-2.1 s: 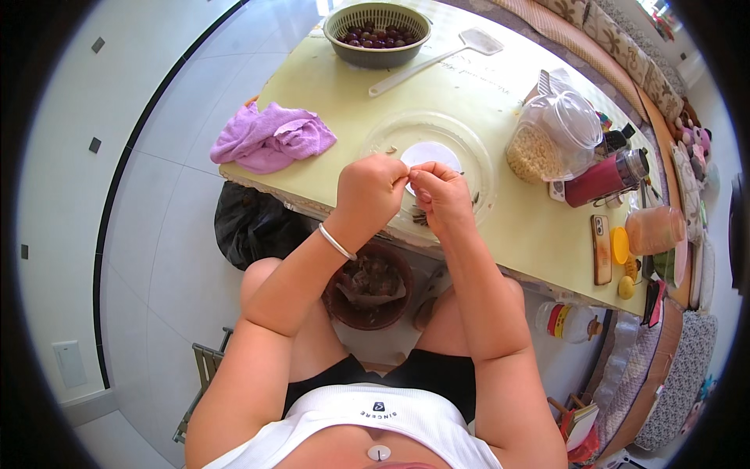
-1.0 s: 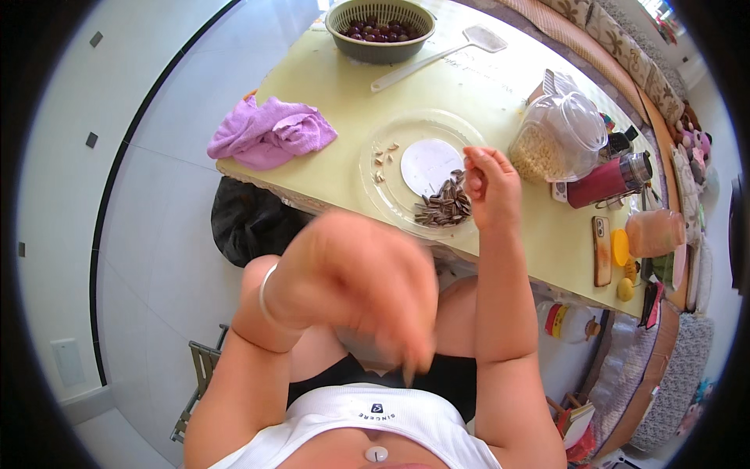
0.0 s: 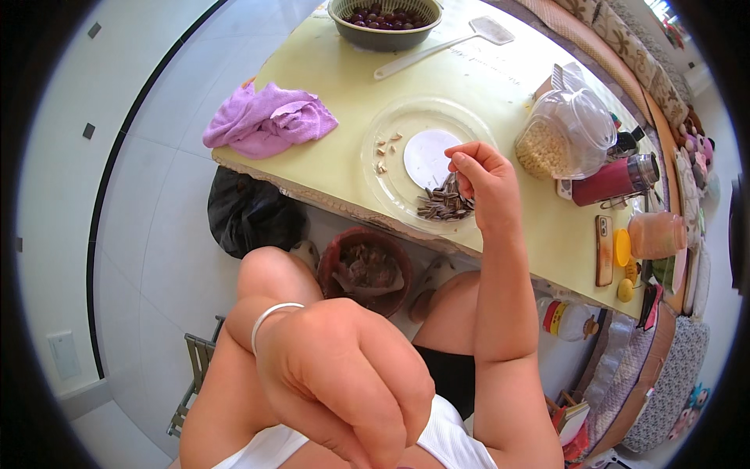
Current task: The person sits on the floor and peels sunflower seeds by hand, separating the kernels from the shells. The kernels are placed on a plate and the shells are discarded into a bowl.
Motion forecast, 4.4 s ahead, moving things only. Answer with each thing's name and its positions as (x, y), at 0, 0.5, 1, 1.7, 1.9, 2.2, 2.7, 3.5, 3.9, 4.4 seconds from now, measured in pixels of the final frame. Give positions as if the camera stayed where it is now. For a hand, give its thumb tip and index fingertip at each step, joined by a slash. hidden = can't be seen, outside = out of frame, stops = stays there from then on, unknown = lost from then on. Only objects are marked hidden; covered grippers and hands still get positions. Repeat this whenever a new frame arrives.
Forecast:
striped sunflower seed: (425, 197) (426, 158) (427, 160) (424, 158) (424, 161) (422, 159) (424, 161) (396, 144) hidden hidden
left hand: (364, 464)/(386, 459) (411, 152)/(417, 162) (414, 158)/(421, 163) (416, 159)/(421, 150) (416, 161)/(423, 152) (413, 162)/(420, 153) (416, 172)/(424, 159) (394, 148)/(399, 132) (424, 163)/(427, 153) (425, 192)/(429, 190)
right hand: (457, 155)/(451, 152) (428, 166)/(423, 148) (431, 168)/(433, 162) (431, 160)/(427, 158) (426, 160)/(422, 158) (426, 159)/(422, 161) (424, 165)/(423, 170) (453, 154)/(451, 153) (442, 151)/(431, 158) (490, 144)/(480, 148)

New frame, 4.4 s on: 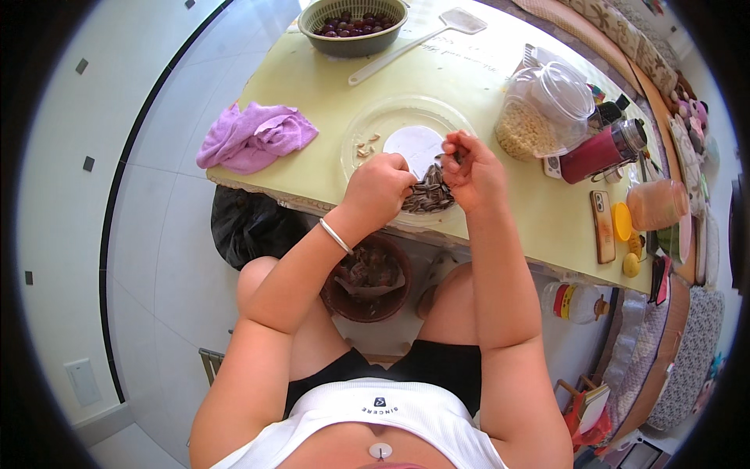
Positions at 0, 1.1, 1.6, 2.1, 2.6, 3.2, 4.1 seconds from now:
handful of empty sunflower shells: (458, 156) hidden hidden hidden hidden (423, 167) (458, 150)
left hand: (406, 188)/(409, 185) (387, 166)/(391, 157) (392, 166)/(395, 155) (385, 162)/(383, 153) (383, 160)/(387, 154) (354, 146)/(356, 143) (414, 187)/(420, 182)
right hand: (463, 131)/(454, 137) (396, 160)/(394, 161) (399, 159)/(403, 161) (398, 158)/(401, 159) (393, 163)/(394, 160) (424, 152)/(419, 147) (466, 128)/(452, 129)

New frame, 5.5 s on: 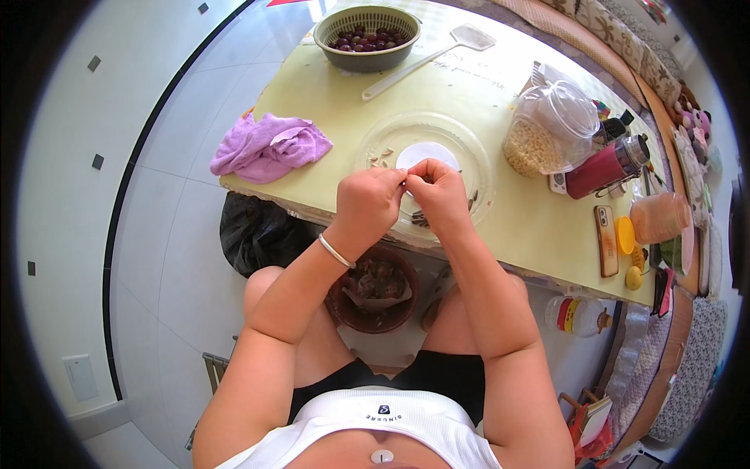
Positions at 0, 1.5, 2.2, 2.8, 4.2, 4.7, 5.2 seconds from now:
clear glass plate with white center: (425, 175) (425, 175) (425, 175) (425, 175) (425, 175) (425, 172) (413, 159)
striped sunflower seed: (405, 177) (403, 171) (407, 180) (388, 152) hidden hidden hidden
handful of empty sunflower shells: hidden hidden hidden (430, 176) hidden (491, 167) (465, 174)
left hand: (401, 183)/(405, 174) (399, 179)/(403, 166) (404, 183)/(405, 176) (384, 165)/(383, 161) (426, 200)/(444, 172) (432, 226)/(428, 198) (397, 196)/(392, 187)
right hand: (406, 177)/(407, 179) (411, 171)/(411, 173) (410, 179)/(411, 182) (434, 166)/(430, 160) (443, 150)/(433, 163) (498, 139)/(491, 147) (466, 145)/(456, 154)

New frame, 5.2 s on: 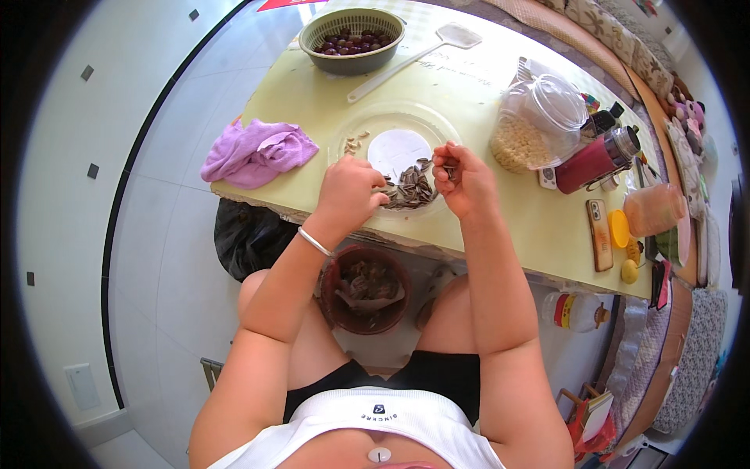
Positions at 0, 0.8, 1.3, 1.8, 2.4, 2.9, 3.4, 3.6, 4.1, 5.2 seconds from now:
handful of empty sunflower shells: (451, 172) (424, 182) hidden hidden hidden hidden (411, 179) (409, 183) (417, 174) hidden
left hand: (383, 197)/(378, 187) (391, 177)/(394, 171) (382, 171)/(388, 162) (384, 182)/(389, 174) (385, 182)/(386, 168) (385, 176)/(385, 170) (347, 152)/(347, 142) (355, 156)/(353, 149) (374, 174)/(375, 170) (364, 169)/(358, 167)
right hand: (451, 143)/(441, 152) (415, 159)/(408, 164) (392, 171)/(392, 172) (389, 175)/(393, 180) (392, 175)/(398, 175) (393, 177)/(397, 176) (417, 168)/(411, 159) (408, 169)/(399, 166) (418, 154)/(407, 159) (413, 237)/(417, 234)

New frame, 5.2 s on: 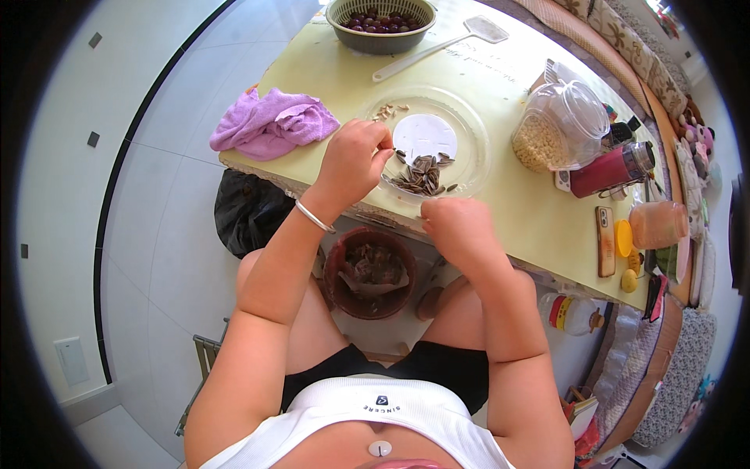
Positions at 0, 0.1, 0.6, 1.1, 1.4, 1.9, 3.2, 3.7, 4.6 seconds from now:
striped sunflower seed: (393, 150) (392, 150) (388, 147) (402, 154) (414, 156) (416, 157) (410, 154) (411, 159) hidden
left hand: (388, 150)/(382, 147) (387, 150)/(382, 146) (383, 150)/(384, 145) (394, 154)/(394, 148) (406, 160)/(414, 147) (410, 167)/(415, 157) (407, 155)/(411, 143) (408, 158)/(407, 149) (389, 144)/(392, 137)
right hand: (430, 224)/(434, 221) (430, 220)/(433, 221) (376, 278)/(369, 270) (409, 174)/(406, 172) (420, 158)/(418, 158) (417, 160)/(417, 164) (425, 154)/(417, 151) (419, 159)/(418, 157) (455, 148)/(451, 140)

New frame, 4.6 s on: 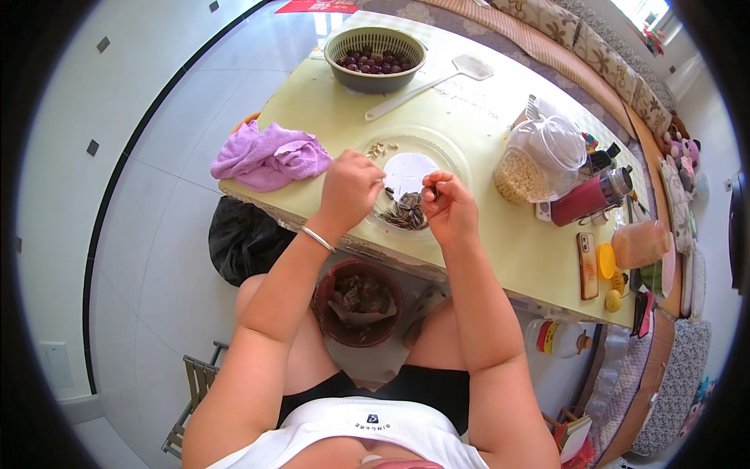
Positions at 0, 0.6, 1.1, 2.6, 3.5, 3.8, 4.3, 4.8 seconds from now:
left hand: (379, 181)/(382, 174) (388, 195)/(385, 191) (396, 191)/(398, 182) (399, 198)/(398, 187) (396, 194)/(389, 189) (394, 194)/(386, 189) (393, 192)/(396, 183) (392, 189)/(392, 181)
right hand: (440, 184)/(436, 177) (414, 186)/(412, 184) (403, 186)/(402, 188) (407, 193)/(411, 195) (405, 191)/(402, 189) stops

